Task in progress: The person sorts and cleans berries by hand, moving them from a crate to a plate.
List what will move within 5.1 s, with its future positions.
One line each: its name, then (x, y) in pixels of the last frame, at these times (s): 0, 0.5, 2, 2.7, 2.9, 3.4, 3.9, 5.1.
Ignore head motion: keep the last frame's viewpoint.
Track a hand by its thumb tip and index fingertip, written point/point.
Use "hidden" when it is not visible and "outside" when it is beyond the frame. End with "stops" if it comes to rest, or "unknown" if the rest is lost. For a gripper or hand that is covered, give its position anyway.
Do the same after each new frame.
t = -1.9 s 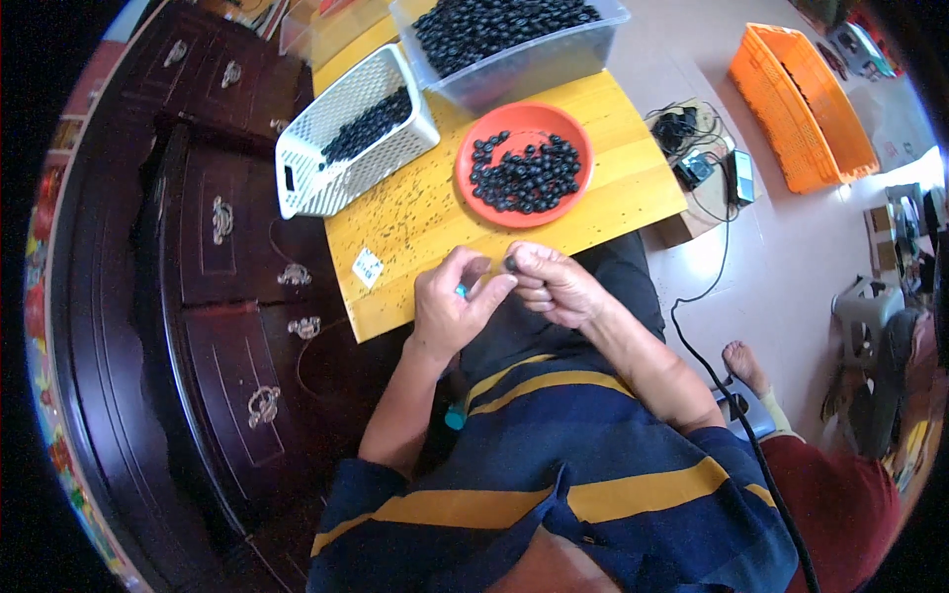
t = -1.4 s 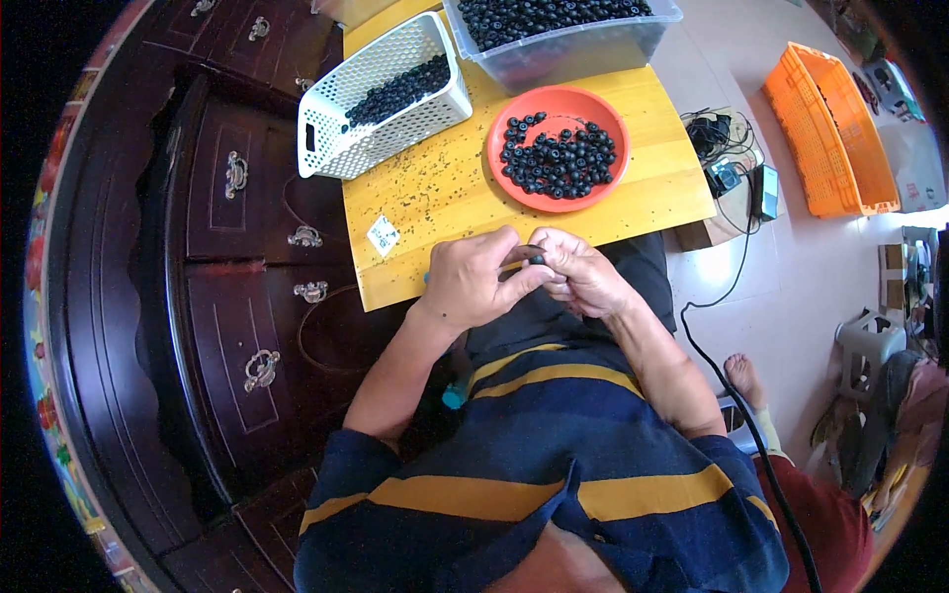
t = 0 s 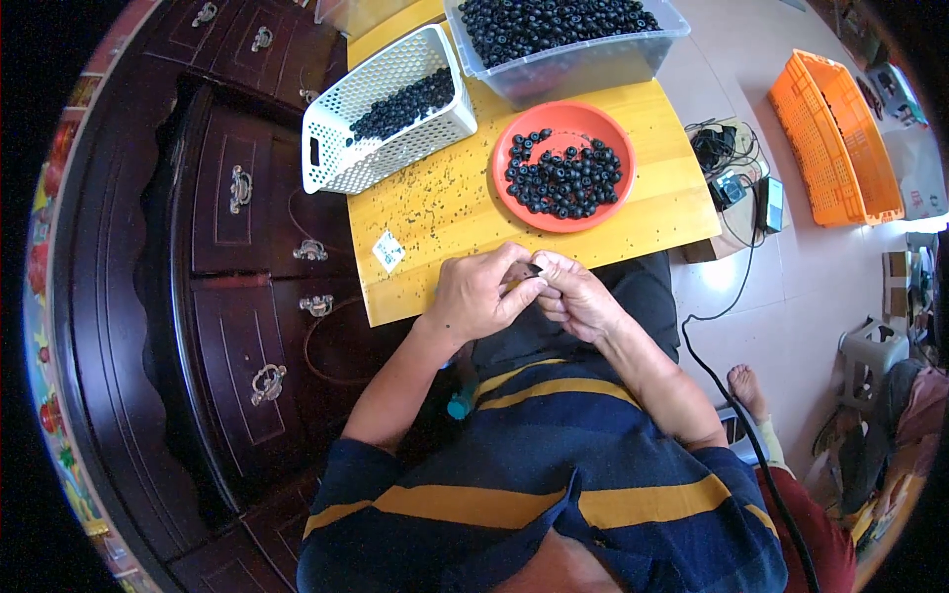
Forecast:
small knife with teal handle: (504, 276) (371, 112) (507, 236) (509, 236) (510, 236) (510, 238) (507, 236) (489, 257)
left hand: (544, 279)/(526, 268) (410, 115)/(380, 106) (543, 228)/(529, 234) (546, 229)/(531, 233) (545, 227)/(531, 231) (545, 227)/(533, 231) (543, 227)/(529, 231) (523, 227)/(508, 232)
right hand: (542, 258)/(541, 273) (558, 238)/(538, 250) (604, 182)/(600, 170) (583, 192)/(597, 160) (577, 185)/(594, 149) (562, 179)/(583, 148) (553, 177)/(575, 153) (535, 175)/(550, 166)

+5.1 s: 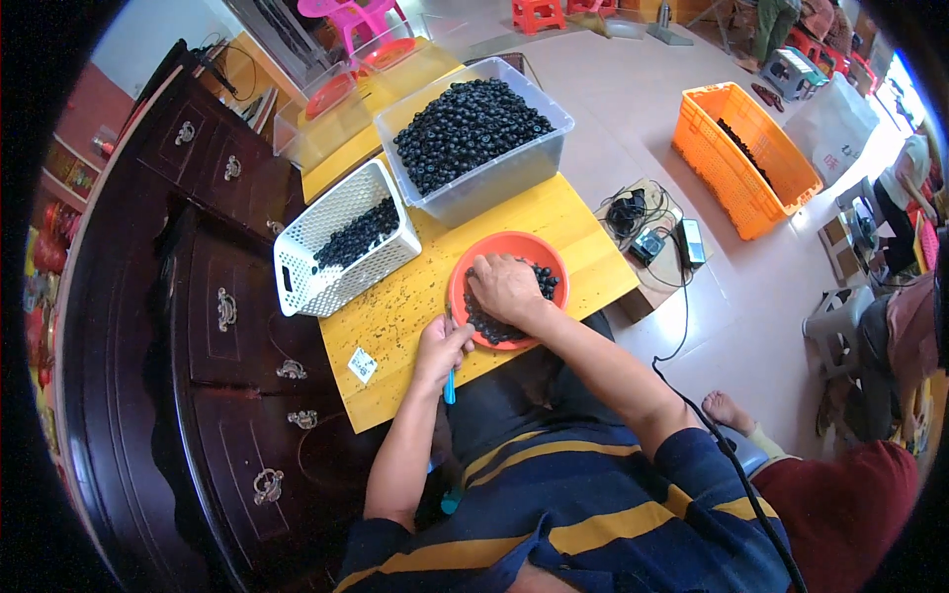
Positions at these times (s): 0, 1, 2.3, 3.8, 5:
small knife with teal handle: (449, 356) (446, 361) (436, 378) (446, 381) (460, 386)
left hand: (473, 325)/(462, 332) (466, 325)/(455, 332) (456, 344)/(449, 329) (478, 363)/(471, 358) (502, 388)/(472, 375)
right hand: (475, 280)/(486, 270) (472, 286)/(482, 278) (502, 288)/(480, 293) (484, 347)/(482, 371) (494, 354)/(488, 370)

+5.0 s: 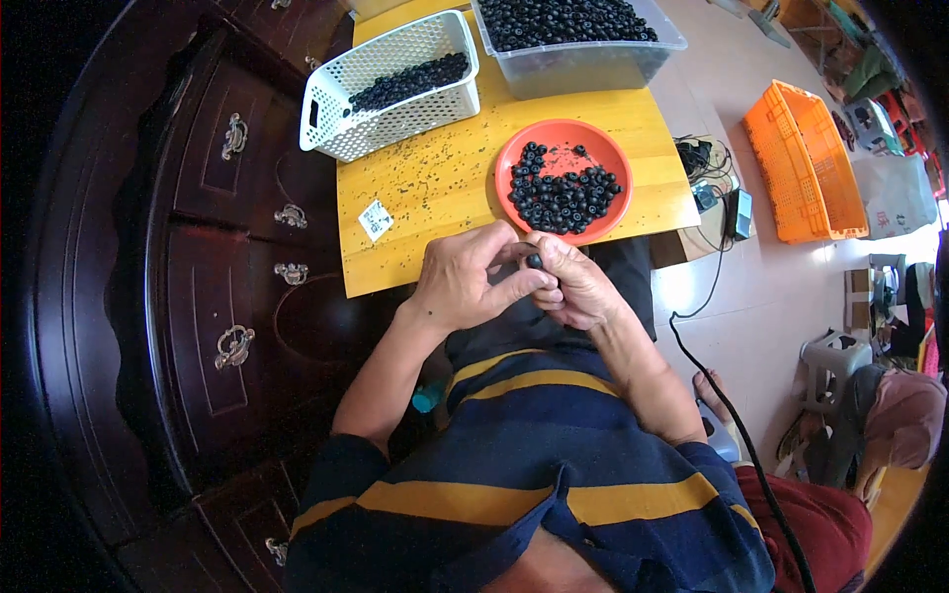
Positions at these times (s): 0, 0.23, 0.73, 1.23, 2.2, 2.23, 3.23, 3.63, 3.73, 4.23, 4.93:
small knife with teal handle: (500, 262) (503, 265) (494, 268) (480, 216) (533, 251) (533, 252) (533, 250) (529, 246) (527, 245) (512, 258) (490, 268)
dark berry: (534, 261) (534, 268) (527, 261) (503, 206) hidden hidden hidden hidden hidden hidden hidden
left hand: (551, 277)/(516, 254) (550, 282)/(512, 260) (541, 277)/(506, 268) (507, 218)/(497, 200) (542, 260)/(539, 236) (543, 261)/(540, 237) (541, 259)/(534, 237) (540, 256)/(528, 236) (539, 257)/(529, 239) (518, 265)/(510, 248) (535, 262)/(537, 241)
right hand: (549, 237)/(533, 253) (546, 242)/(541, 263) (541, 237)/(537, 260) (553, 220)/(530, 238) (567, 211)/(528, 202) (567, 212)/(529, 202) (555, 213)/(521, 205) (550, 215)/(518, 208) (553, 216)/(522, 208) (531, 244)/(526, 265) (550, 236)/(538, 248)

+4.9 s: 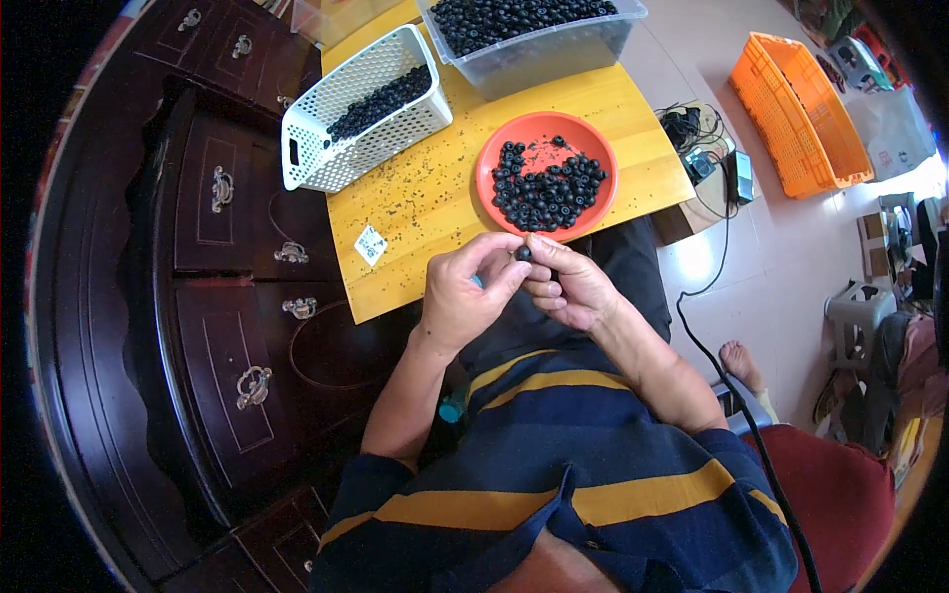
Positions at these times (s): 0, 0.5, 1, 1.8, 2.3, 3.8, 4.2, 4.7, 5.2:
small knife with teal handle: (479, 279) (474, 276) (471, 275) (474, 281) (477, 285) (478, 262) (473, 257) (468, 265) (455, 264)
dark berry: (522, 254) (517, 249) (512, 244) (512, 244) (509, 243) (508, 237) (504, 231) (496, 238) (482, 240)
left hand: (523, 265)/(522, 244) (514, 256)/(514, 244) (509, 251)/(510, 239) (508, 252)/(510, 240) (505, 246)/(509, 237) (511, 249)/(510, 224) (504, 249)/(501, 219) (500, 247)/(500, 226) (484, 250)/(483, 228)

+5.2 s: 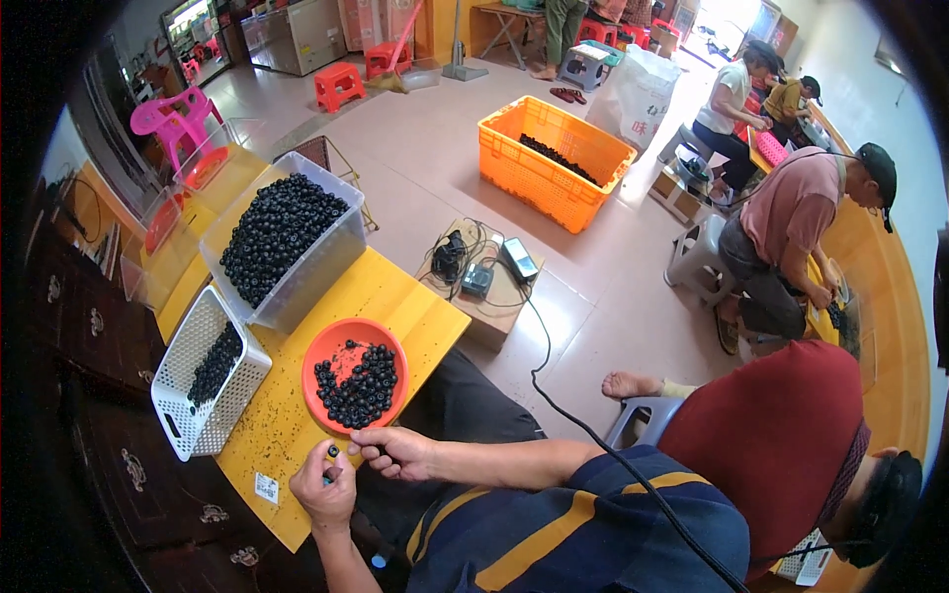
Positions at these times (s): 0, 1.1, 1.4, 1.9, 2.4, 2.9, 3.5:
small knife with teal handle: (326, 477) (342, 478) (350, 478) (358, 487) (355, 480) (338, 484) (202, 395)
dark berry: (334, 451) (344, 446) (357, 441) (355, 446) (357, 445) (357, 447) hidden
left hand: (340, 457)/(329, 442) (356, 454)/(340, 433) (365, 455)/(346, 435) (358, 458)/(349, 449) (359, 457)/(349, 452) (363, 456)/(345, 439) (224, 392)/(209, 388)
right hand: (354, 430)/(354, 447) (355, 439)/(357, 457) (364, 430)/(359, 444) (362, 434)/(361, 445) (363, 432)/(363, 445) (361, 431)/(360, 444) (367, 403)/(344, 429)

